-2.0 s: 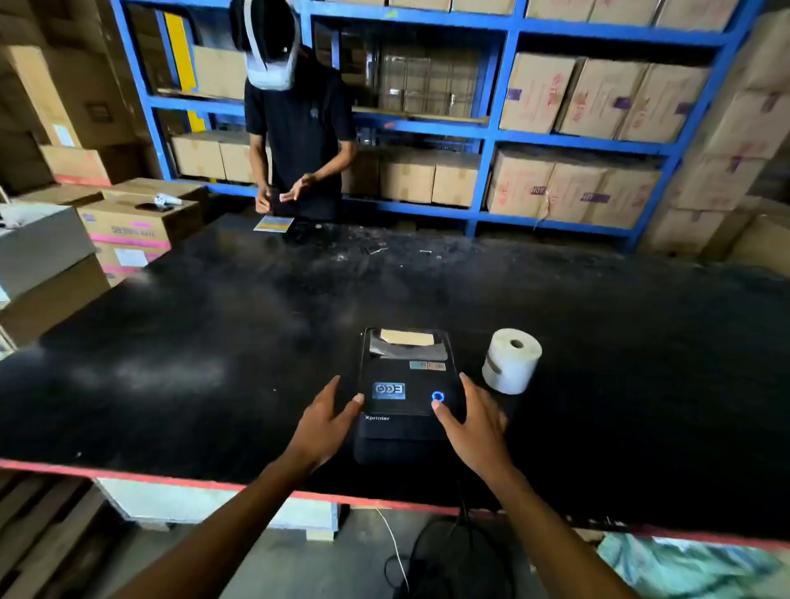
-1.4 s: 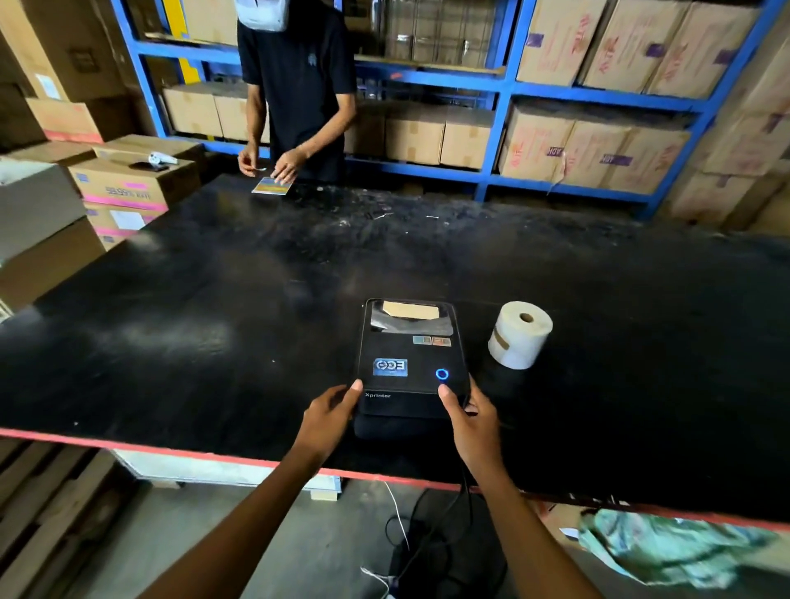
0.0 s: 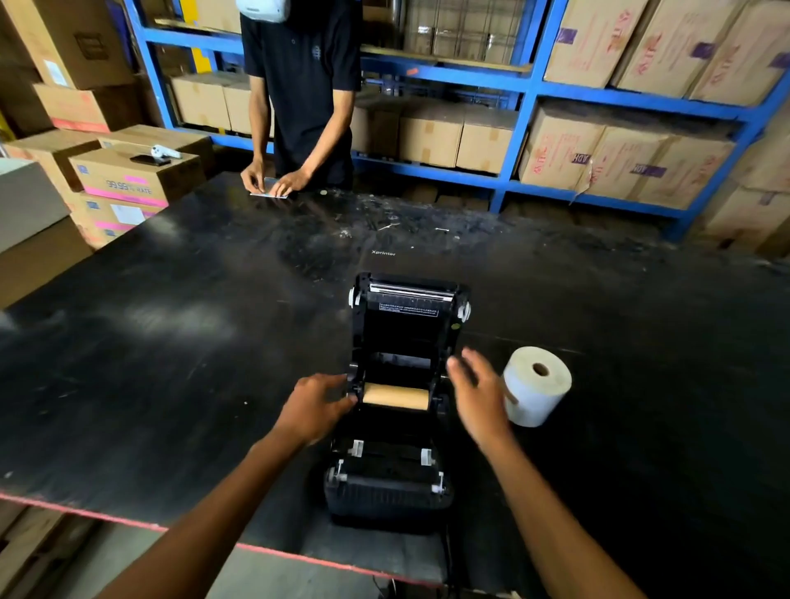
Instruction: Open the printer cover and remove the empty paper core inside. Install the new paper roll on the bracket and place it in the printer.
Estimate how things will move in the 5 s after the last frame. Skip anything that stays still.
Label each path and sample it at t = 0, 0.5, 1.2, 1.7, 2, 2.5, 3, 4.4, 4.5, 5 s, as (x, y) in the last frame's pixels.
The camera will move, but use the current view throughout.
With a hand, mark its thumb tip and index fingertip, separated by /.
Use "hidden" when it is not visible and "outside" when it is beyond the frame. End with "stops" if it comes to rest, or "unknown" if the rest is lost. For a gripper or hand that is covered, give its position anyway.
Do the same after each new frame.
empty brown cardboard core: (396, 396) (424, 371) (582, 489) (559, 497) (519, 443) (535, 484) stops
white paper roll: (535, 387) (535, 387) (535, 387) (535, 387) (535, 387) (535, 387) (534, 382) (625, 433) (623, 439) (584, 463)
black roll spindle: hidden (426, 371) (592, 491) (584, 501) (591, 493) (560, 524) stops
black spindle end plate: hidden (389, 359) (530, 447) (562, 448) (562, 448) (562, 448) hidden hidden hidden hidden
brown tape strip: (509, 394) (509, 394) (509, 394) (509, 394) (509, 394) (509, 394) hidden (650, 448) (656, 453) hidden
left hand: (356, 398)/(345, 381) (391, 365)/(384, 346) (526, 459)/(519, 440) (546, 510)/(536, 489) (509, 452)/(504, 434) (533, 472)/(518, 452) (514, 374)/(518, 393) (655, 427)/(608, 423) (637, 423)/(605, 430) (578, 436)/(575, 454)
right hand: (448, 361)/(459, 350) (448, 385)/(453, 375) (618, 484)/(613, 498) (584, 484)/(591, 513) (621, 486)/(641, 520) (592, 482)/(609, 506) (521, 393)/(532, 370) (658, 431)/(660, 431) (663, 442)/(665, 442) (632, 549)/(641, 554)

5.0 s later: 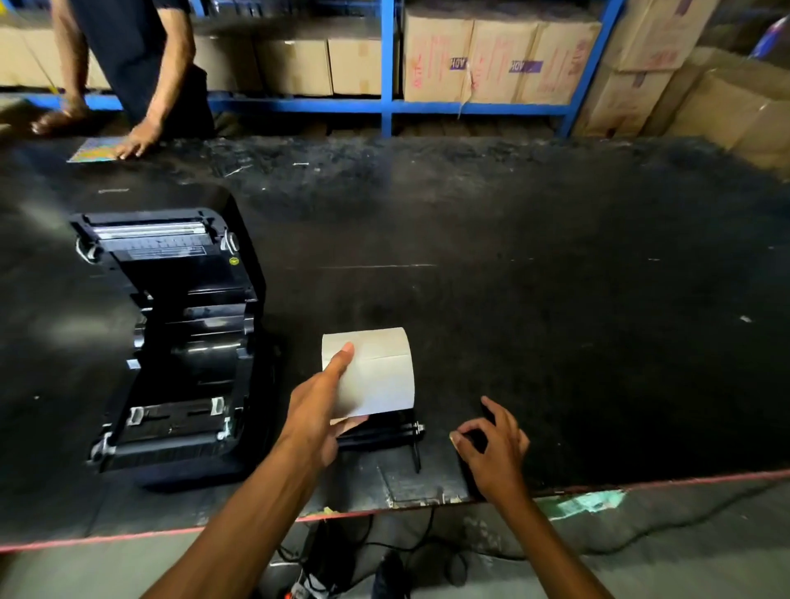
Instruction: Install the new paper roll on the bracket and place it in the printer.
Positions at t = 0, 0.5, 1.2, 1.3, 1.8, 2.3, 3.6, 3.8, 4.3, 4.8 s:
white paper roll: (368, 373) (355, 379) (331, 352) (330, 349) (333, 337) (360, 339) (400, 334) (375, 328) (346, 328) (357, 322)
black roll spindle: (381, 435) (381, 435) (419, 329) (417, 328) (388, 329) (299, 339) (342, 324) (316, 320) (306, 322) (296, 324)
black spindle end plate: hidden hidden hidden hidden hidden hidden (333, 329) (316, 317) (293, 328) (296, 322)
left hand: (351, 348)/(357, 366) (339, 356)/(345, 370) (295, 336)/(308, 337) (294, 334)/(305, 334) (309, 320)/(309, 316) (339, 324)/(325, 318) (336, 335)/(333, 324) (314, 341)/(311, 321) (284, 347)/(276, 325) (296, 345)/(287, 321)
right hand: (451, 438)/(458, 441) (409, 422)/(424, 417) (459, 326)/(465, 316) (459, 327)/(466, 316) (390, 334)/(390, 314) (385, 311)/(387, 297) (428, 307)/(409, 309) (404, 301)/(383, 305) (368, 299)/(362, 293) (382, 296)/(376, 284)

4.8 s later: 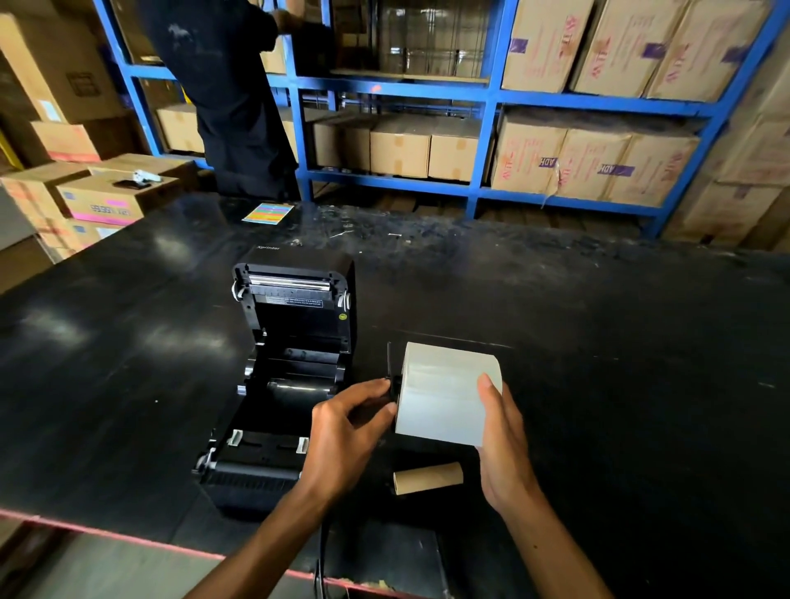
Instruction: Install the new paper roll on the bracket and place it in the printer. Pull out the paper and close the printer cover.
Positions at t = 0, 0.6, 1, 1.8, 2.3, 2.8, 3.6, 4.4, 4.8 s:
white paper roll: (448, 394) (419, 395) (327, 385) (273, 371) (264, 375) (282, 383) (280, 388) stops
left hand: (393, 405)/(388, 381) (354, 375)/(379, 384) (298, 373)/(301, 387) (251, 379)/(254, 374) (245, 384)/(253, 371) (249, 391)/(260, 380) (246, 402)/(236, 411) (240, 417)/(246, 425) (242, 418)/(239, 432)
right hand: (479, 375)/(472, 362) (443, 379)/(446, 355) (341, 371)/(364, 336) (283, 373)/(316, 339) (276, 374)/(296, 338) (298, 392)/(324, 360) (305, 418)/(306, 430) (303, 426)/(305, 428) (299, 432)/(291, 436)

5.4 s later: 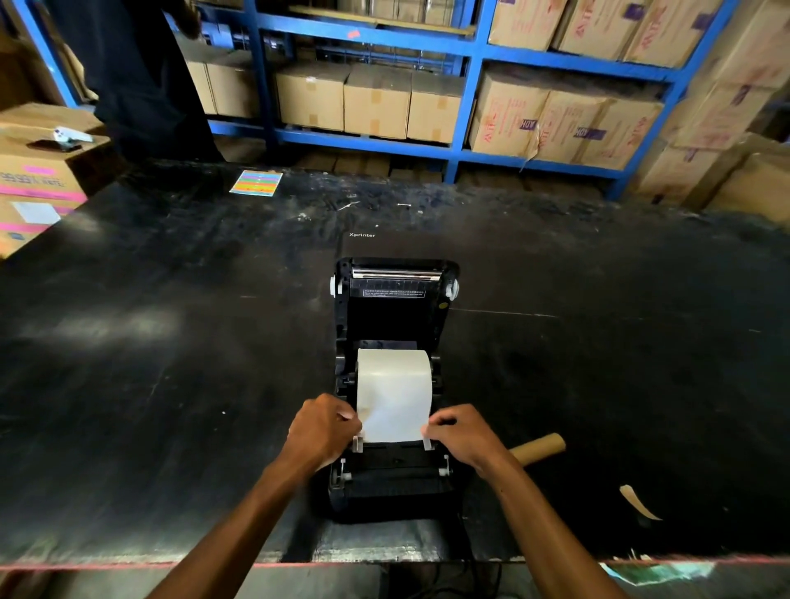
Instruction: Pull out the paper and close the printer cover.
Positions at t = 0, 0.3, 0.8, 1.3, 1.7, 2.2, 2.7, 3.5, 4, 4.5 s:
black printer cover: (394, 288) (394, 288) (394, 288) (394, 288) (394, 288) (394, 288) (394, 288) (394, 288) (388, 284) (393, 348)
white paper roll: (394, 388) (393, 388) (394, 388) (393, 389) (392, 389) (393, 392) (399, 402) stops
left hand: (355, 420)/(360, 436) (354, 422)/(354, 437) (353, 425)/(343, 442) (360, 422)/(349, 438) (356, 416)/(352, 431) (357, 428)/(357, 438) (368, 507)/(371, 503) (353, 568)/(361, 541) (304, 459)/(330, 489) (299, 453)/(314, 473)
right hand: (420, 430)/(419, 433) (420, 427)/(420, 437) (417, 423)/(418, 434) (415, 421)/(417, 437) (419, 424)/(421, 439) (416, 501)/(412, 472) (431, 503)/(412, 486) (434, 565)/(418, 541) (426, 269)/(429, 242) (444, 361)/(448, 356)

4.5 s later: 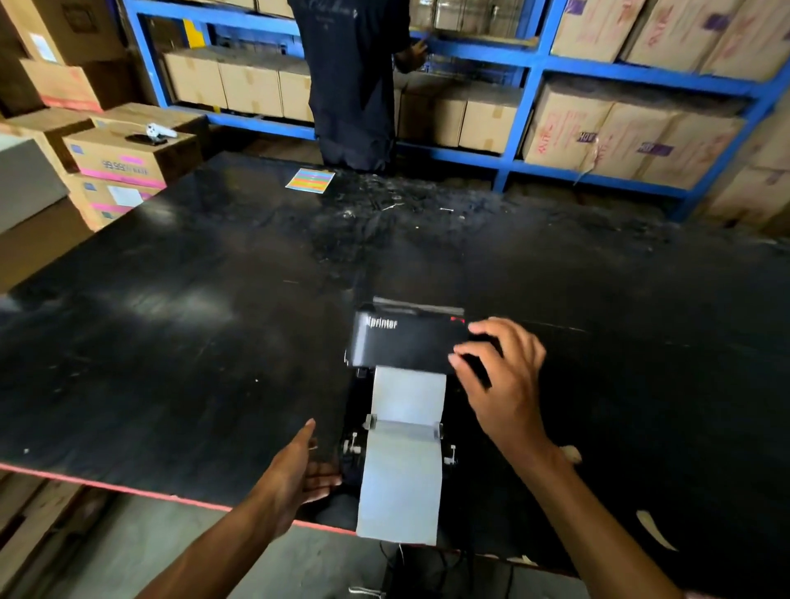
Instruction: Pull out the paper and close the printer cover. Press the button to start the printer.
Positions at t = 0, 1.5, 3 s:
black printer cover: (411, 336) (409, 387) (406, 385)
left hand: (316, 422)/(329, 445) (347, 423)/(359, 453) (342, 409)/(356, 438)
right hand: (456, 350)/(461, 346) (456, 443)/(445, 432) (451, 438)/(439, 421)

